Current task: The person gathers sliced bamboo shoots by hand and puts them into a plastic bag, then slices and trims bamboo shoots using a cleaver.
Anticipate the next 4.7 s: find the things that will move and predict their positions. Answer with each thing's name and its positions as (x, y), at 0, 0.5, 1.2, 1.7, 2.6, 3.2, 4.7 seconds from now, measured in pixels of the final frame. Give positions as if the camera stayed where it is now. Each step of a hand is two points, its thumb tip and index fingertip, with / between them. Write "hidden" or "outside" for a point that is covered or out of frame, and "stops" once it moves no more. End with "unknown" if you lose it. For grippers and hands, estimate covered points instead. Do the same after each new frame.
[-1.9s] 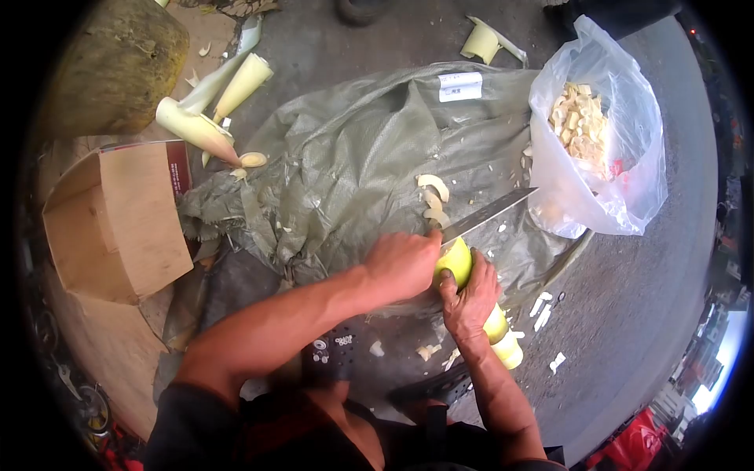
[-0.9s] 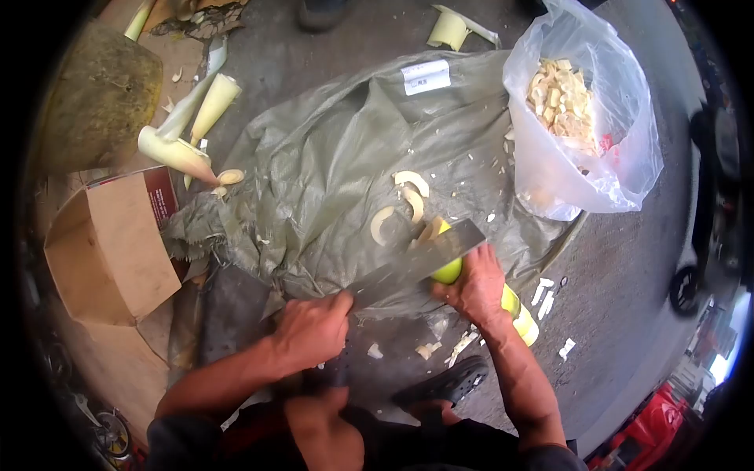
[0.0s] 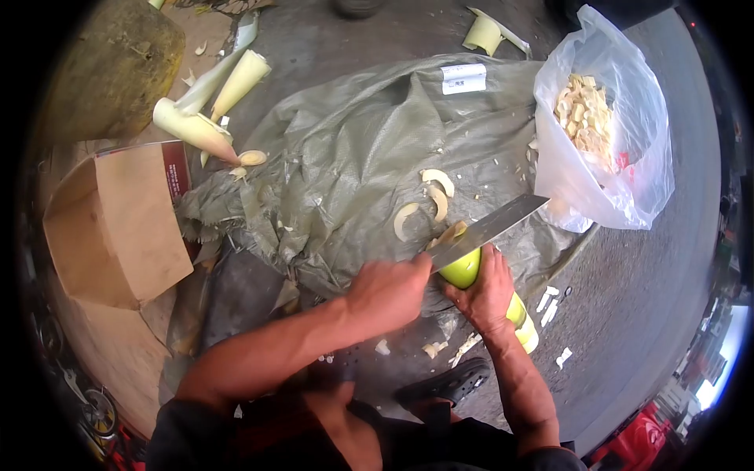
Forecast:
steel cleaver: (479, 234) (467, 224) (420, 283) (458, 264) (467, 245) (436, 278) (456, 262)
peeled yellow-green bamboo shoot: (488, 291) (482, 297) (479, 303) (475, 305) (473, 314) (492, 308) (476, 316)
left hand: (412, 286)/(414, 271) (412, 270)/(414, 258) (348, 332)/(348, 321) (387, 311)/(388, 298) (413, 282)/(415, 262) (364, 317)/(365, 305) (392, 304)/(393, 292)
right hand: (451, 283)/(484, 241) (438, 288)/(477, 253) (436, 300)/(470, 262) (434, 301)/(465, 266) (429, 313)/(464, 270) (457, 304)/(491, 262) (438, 307)/(478, 271)

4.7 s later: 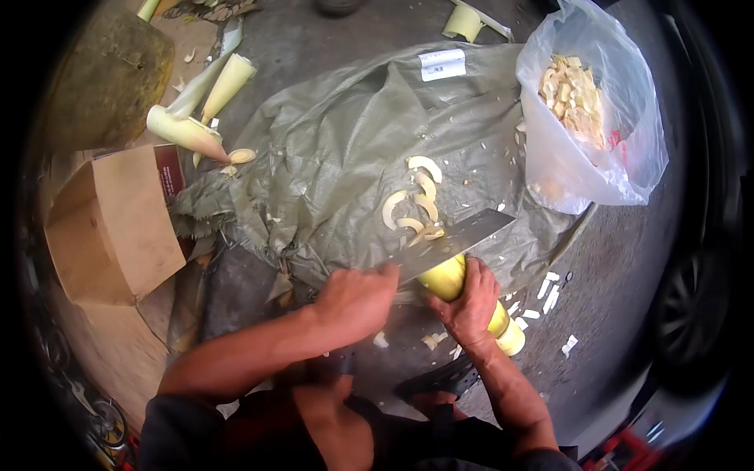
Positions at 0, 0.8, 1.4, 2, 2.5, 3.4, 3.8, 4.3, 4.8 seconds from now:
steel cleaver: (445, 246) (416, 278) (461, 236) (441, 229) (416, 205) (413, 228) (420, 248) (430, 270) (480, 223)
peeled yellow-green bamboo shoot: (471, 303) (468, 301) (464, 311) (468, 302) (504, 285) (498, 286) (491, 294) (482, 292) (480, 299)
left hand: (383, 291)/(383, 279) (344, 321)/(342, 310) (398, 285)/(401, 270) (390, 266)/(390, 255) (373, 248)/(371, 235) (376, 270)/(375, 253) (356, 297)/(356, 286) (362, 318)/(363, 307) (420, 269)/(420, 257)
right hand: (432, 295)/(470, 255) (434, 305)/(454, 266) (424, 309)/(456, 264) (437, 315)/(457, 259) (469, 289)/(502, 246) (452, 289)/(489, 235) (449, 285)/(483, 241) (444, 286)/(475, 247) (438, 283)/(475, 247)

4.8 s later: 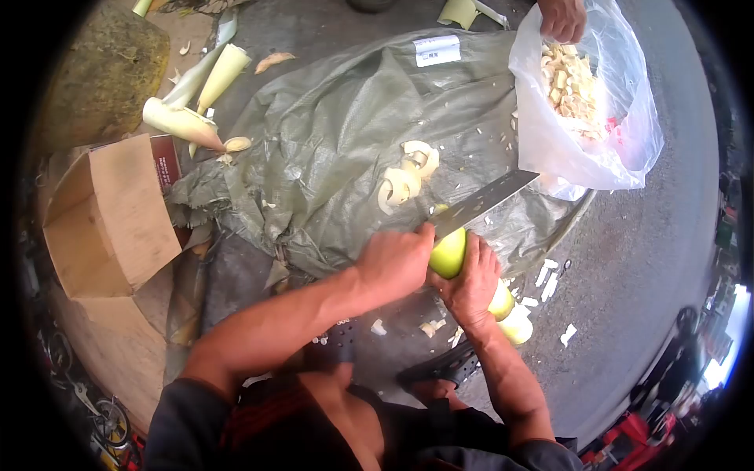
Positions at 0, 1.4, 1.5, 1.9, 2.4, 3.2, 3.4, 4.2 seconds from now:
steel cleaver: (476, 206) (462, 204) (462, 205) (410, 248) (387, 198) (441, 248) (466, 227) (427, 266)
peeled yellow-green bamboo shoot: (477, 284) (470, 289) (469, 289) (474, 287) (484, 266) (480, 275) (480, 279) (472, 284)
left hand: (416, 253)/(417, 241) (417, 248)/(415, 240) (409, 249)/(406, 242) (353, 298)/(351, 287) (342, 258)/(340, 244) (371, 293)/(371, 282) (401, 273)/(402, 260) (355, 313)/(356, 300)
right hand: (435, 269)/(472, 231) (424, 287)/(460, 244) (424, 292)/(458, 246) (439, 294)/(464, 241) (453, 268)/(485, 221) (437, 270)/(466, 232) (436, 272)/(468, 232) (432, 290)/(450, 249)

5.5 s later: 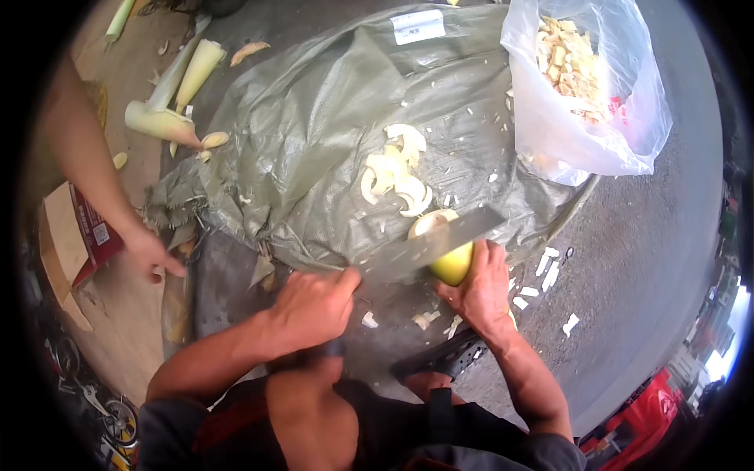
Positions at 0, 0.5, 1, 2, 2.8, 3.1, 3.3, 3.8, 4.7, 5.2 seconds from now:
steel cleaver: (422, 250) (413, 261) (461, 223) (421, 202) (440, 258) (457, 214) (445, 221) (429, 271) (446, 220) (417, 250)
peeled yellow-green bamboo shoot: (471, 276) (465, 277) (467, 284) (462, 286) (471, 296) (464, 297) (464, 292) (473, 289) (464, 296) (482, 295)
left hand: (348, 293)/(347, 283) (337, 303)/(336, 293) (393, 267)/(396, 256) (359, 262)/(359, 247) (371, 296)/(372, 286) (399, 260)/(399, 250) (383, 268)/(384, 256) (353, 307)/(354, 297) (397, 261)/(395, 249) (364, 294)/(362, 283)
right hand: (441, 285)/(473, 237) (430, 278)/(459, 237) (426, 281)/(462, 237) (435, 299)/(459, 249) (425, 288)/(454, 249) (420, 296)/(452, 252) (427, 305)/(454, 250) (441, 290)/(457, 253) (424, 303)/(458, 256) (452, 295)/(486, 249)

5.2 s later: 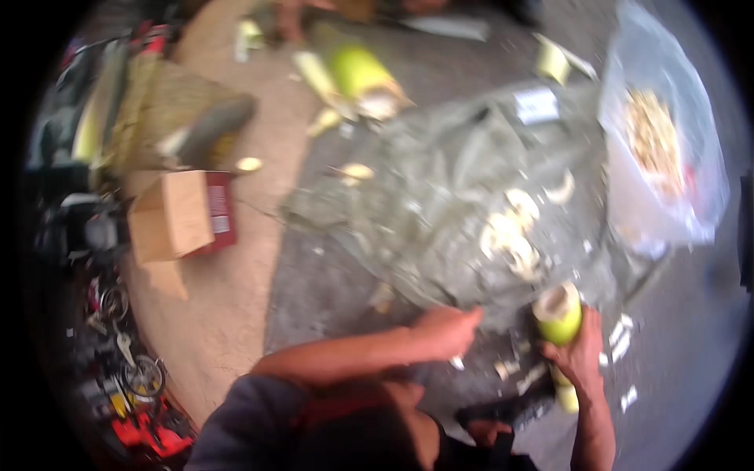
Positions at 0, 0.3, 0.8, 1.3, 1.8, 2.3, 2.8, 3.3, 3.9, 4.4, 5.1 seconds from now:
steel cleaver: (518, 300) (513, 268) (513, 305) (520, 317) (522, 317) (540, 314) (571, 282) (561, 266) (521, 306) (543, 306) (571, 276)
peeled yellow-green bamboo shoot: (563, 347) (558, 347) (556, 348) (558, 338) (555, 343) (553, 343) (555, 344) (555, 344) (573, 327) stops
left hand: (466, 331)/(466, 322) (468, 305)/(471, 295) (467, 328)/(469, 319) (455, 338)/(457, 332) (457, 340)/(459, 332) (475, 343)/(478, 333) (512, 315)/(515, 304) (514, 299)/(515, 288) (461, 338)/(462, 330) (484, 347)/(485, 335) (519, 315)/(521, 304)
right hand: (539, 344)/(573, 308) (536, 340)/(566, 308) (526, 337)/(564, 297) (527, 332)/(558, 299) (526, 337)/(556, 302) (526, 335)/(546, 309) (523, 332)/(559, 299) (521, 338)/(556, 302) (540, 317)/(580, 283) (544, 315)/(576, 287) (544, 312)/(581, 281)

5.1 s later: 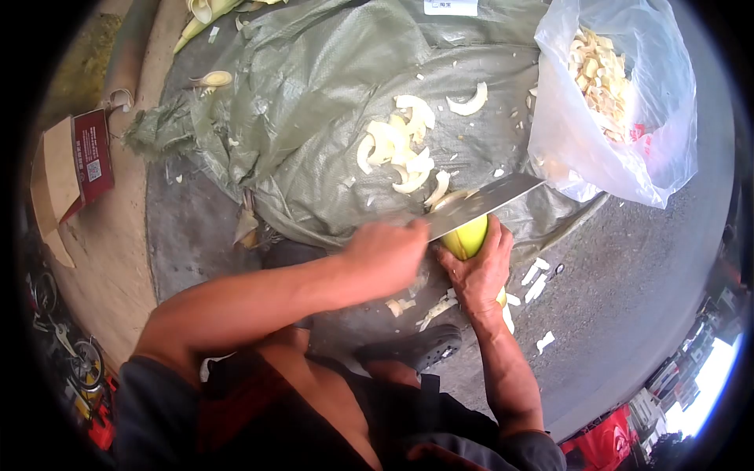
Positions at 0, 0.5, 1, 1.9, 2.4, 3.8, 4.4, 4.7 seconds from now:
steel cleaver: (476, 206) (492, 190) (349, 138) (326, 130) (325, 136) (623, 33) (416, 18) (385, 27)
bunch of curved bamboo slices: (399, 144) (399, 144) (399, 144) (401, 136) (392, 138) (668, 113) (633, 63) (633, 63)
left hand: (406, 249)/(408, 235) (426, 231)/(428, 217) (310, 208)/(316, 193) (292, 193)/(293, 191) (288, 197)/(293, 199) (599, 69)/(590, 71) (347, 105)/(352, 106) (323, 117)/(327, 117)
right hand: (440, 246)/(489, 213) (439, 250)/(487, 218) (452, 216)/(494, 175) (397, 113)/(432, 93) (382, 126)/(428, 101) (647, 102)/(666, 101) (369, 175)/(387, 138) (373, 175)/(382, 149)

